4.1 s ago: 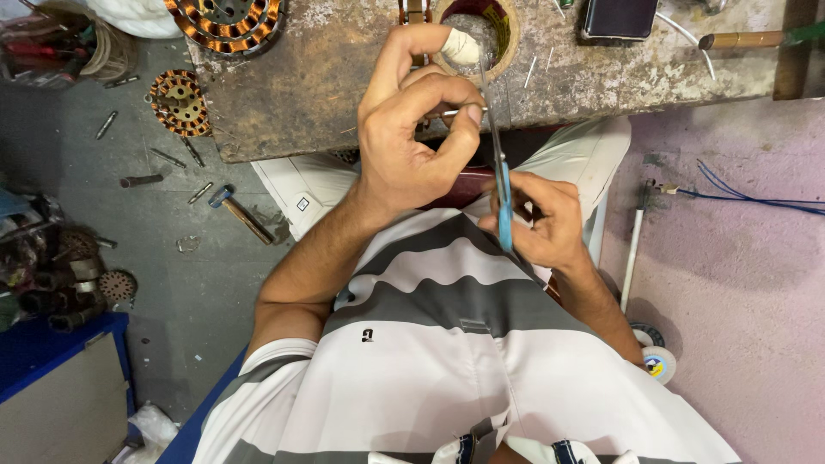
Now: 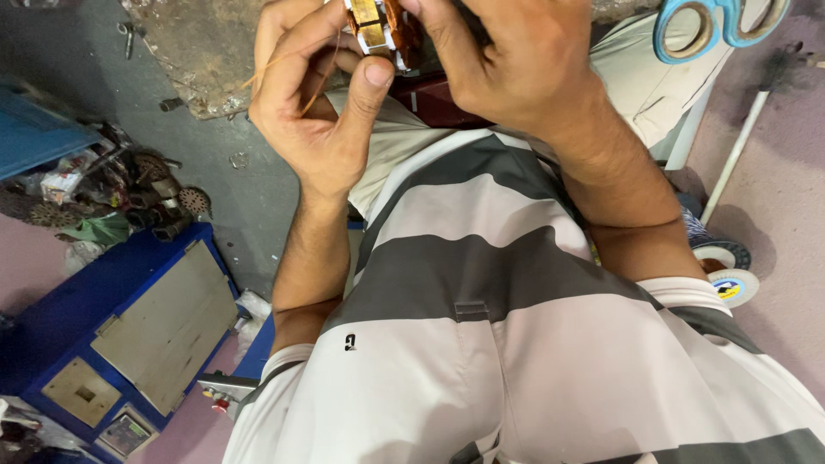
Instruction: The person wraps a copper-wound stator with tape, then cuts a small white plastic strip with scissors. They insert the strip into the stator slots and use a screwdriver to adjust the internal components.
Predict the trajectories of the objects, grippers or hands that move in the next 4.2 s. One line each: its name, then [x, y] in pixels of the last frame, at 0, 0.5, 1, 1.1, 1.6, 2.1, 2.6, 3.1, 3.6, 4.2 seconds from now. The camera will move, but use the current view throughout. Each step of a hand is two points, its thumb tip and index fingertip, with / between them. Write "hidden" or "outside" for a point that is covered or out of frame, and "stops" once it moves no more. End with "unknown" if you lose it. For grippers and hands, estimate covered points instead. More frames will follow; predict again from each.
copper-wound stator: [380, 26] [384, 24] [395, 24] [392, 27] [388, 20] [380, 17] [364, 33] stops
left hand: [388, 60]/[347, 4] [385, 52]/[352, 16] [383, 69]/[333, 24] [378, 78]/[323, 36] [373, 90]/[310, 40] [364, 82]/[314, 47] [383, 183]/[352, 190] [454, 119]/[454, 105] [412, 141]/[402, 137] [362, 122]/[345, 118]

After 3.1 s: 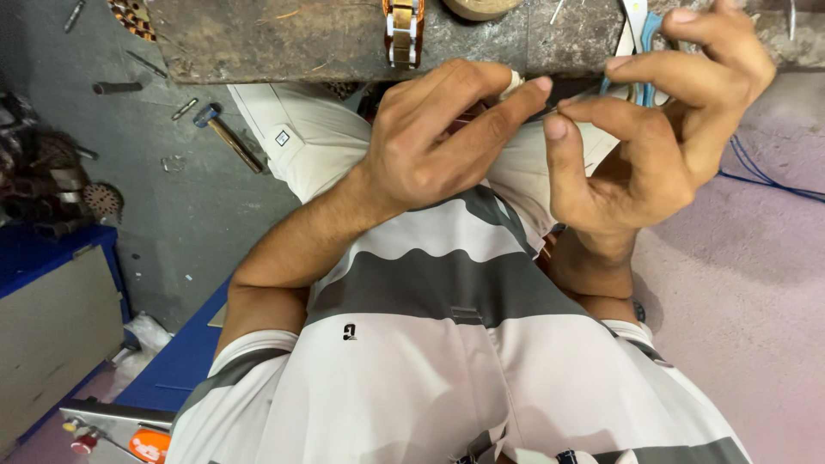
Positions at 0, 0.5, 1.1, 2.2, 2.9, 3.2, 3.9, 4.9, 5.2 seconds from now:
copper-wound stator: [404, 28] [404, 28] [404, 28] [404, 28] [446, 11] stops
left hand: [518, 102]/[544, 79] [484, 111]/[492, 99] [439, 88]/[437, 76] [406, 19]/outside [411, 1]/outside outside [420, 3]/outside [419, 0]/outside outside
right hand: [542, 125]/[570, 112] [493, 88]/[501, 62] [466, 80]/[480, 56] outside unknown

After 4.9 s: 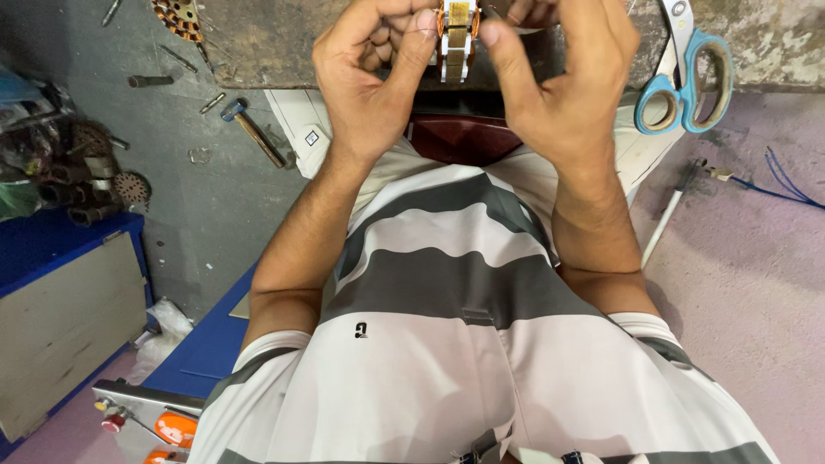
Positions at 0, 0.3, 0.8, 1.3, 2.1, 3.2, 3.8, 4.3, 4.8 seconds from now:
copper-wound stator: [458, 36] [459, 38] [459, 38] [463, 40] [466, 39] [473, 23] [464, 20] stops
left hand: [430, 20]/[432, 11] [431, 13]/[429, 17] [429, 17]/[431, 22] [433, 23]/[436, 21] [436, 28]/[430, 19] [345, 35]/[323, 25] [436, 11]/outside [435, 12]/[422, 14] [430, 16]/[417, 17]
right hand: [497, 17]/[516, 13] [499, 11]/[503, 5] [491, 18]/[499, 9] [491, 9]/[498, 5] [508, 5]/[516, 3] [451, 62]/outside [446, 74]/outside [439, 74]/outside [444, 84]/[496, 16]

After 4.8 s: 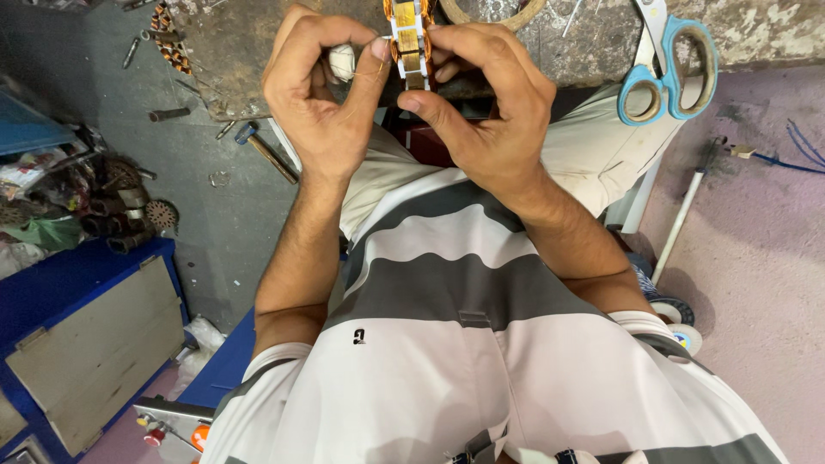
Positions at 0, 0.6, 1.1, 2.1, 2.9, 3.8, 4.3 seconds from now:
copper-wound stator: [410, 41] [413, 43] [410, 40] [435, 39] [440, 33] stops
small white plastic strip: [572, 18] [572, 18] [576, 16] [465, 39] [476, 36] [463, 32] hidden
left hand: [382, 38]/[368, 41] [301, 176]/outside [438, 117]/outside [462, 102]/[417, 10] [464, 101]/[429, 8] [466, 104]/outside [464, 111]/[434, 8]
right hand: [399, 103]/[438, 34] [585, 35]/[603, 22] [587, 21]/[607, 5] [479, 39]/[499, 38] [475, 32]/[485, 25] [476, 28]/[485, 36] [470, 32]/[480, 36]

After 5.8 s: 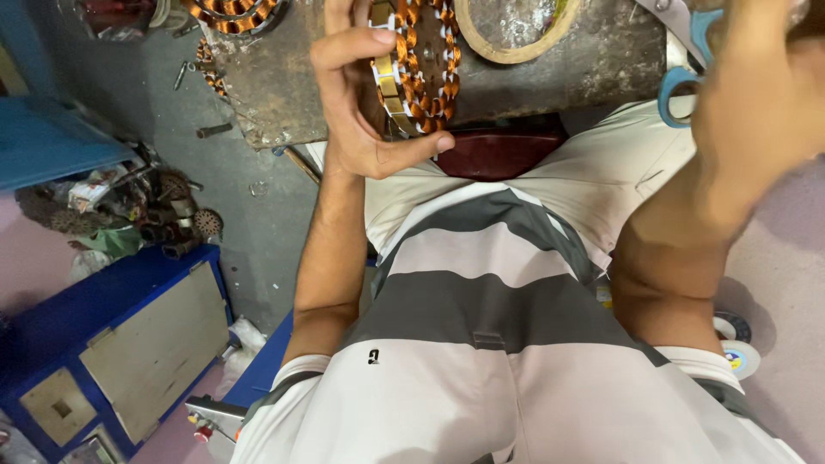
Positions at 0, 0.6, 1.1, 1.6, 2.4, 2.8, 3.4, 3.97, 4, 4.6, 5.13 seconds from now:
copper-wound stator: [412, 64] [417, 65] [422, 66] [449, 72] [436, 82] [453, 83] [423, 84] [426, 75] [425, 75] [431, 87] [439, 101]
green-handled screwdriver: hidden [504, 87] [498, 74] [540, 61] hidden hidden hidden hidden hidden hidden hidden
left hand: [455, 136]/[381, 43] [456, 138]/[379, 38] [458, 142]/[393, 37] [477, 139]/[444, 43] [458, 145]/[415, 69] [477, 143]/[439, 59] [452, 151]/[403, 50] [440, 140]/[404, 35] [440, 140]/[405, 35] [449, 147]/[419, 50] [452, 172]/[416, 80]

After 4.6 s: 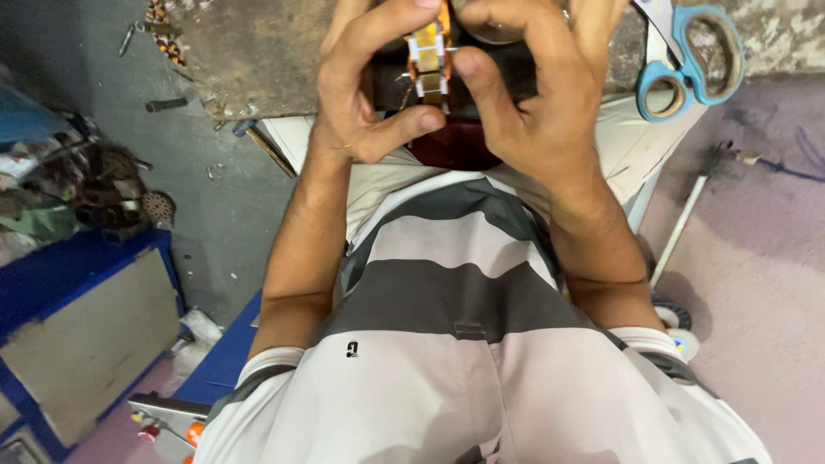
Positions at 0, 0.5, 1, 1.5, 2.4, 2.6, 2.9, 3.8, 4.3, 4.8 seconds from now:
copper-wound stator: [428, 52] [436, 67] [461, 58] [489, 55] [492, 47] [434, 67] [402, 52] stops
left hand: [444, 119]/[422, 5] [449, 144]/[421, 34] [481, 144]/[414, 13] [501, 138]/[434, 29] [478, 149]/[418, 79] [462, 141]/[401, 71] [407, 261]/[374, 245] [487, 161]/[481, 147] [468, 130]/[448, 114] [467, 109]/[447, 95]
right hand: [464, 50]/[482, 36] [447, 67]/[474, 53] [493, 65]/[523, 42] [505, 66]/[538, 47] [554, 44]/[585, 9] [587, 73]/[618, 40] [618, 108]/[661, 87] [489, 139]/[498, 92] [497, 106]/[508, 86] [483, 92]/[509, 75]

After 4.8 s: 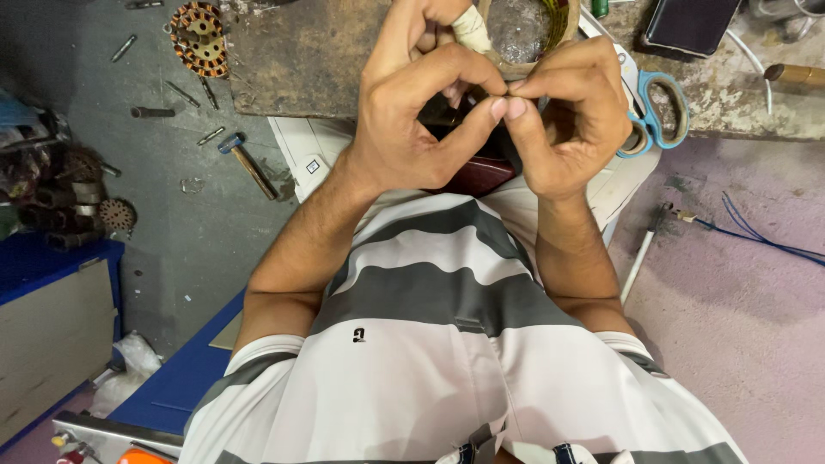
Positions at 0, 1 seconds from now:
copper-wound stator: [445, 39] [465, 53]
left hand: [503, 98]/[492, 83] [460, 69]/[441, 12]
right hand: [506, 96]/[527, 85] [508, 58]/[518, 60]

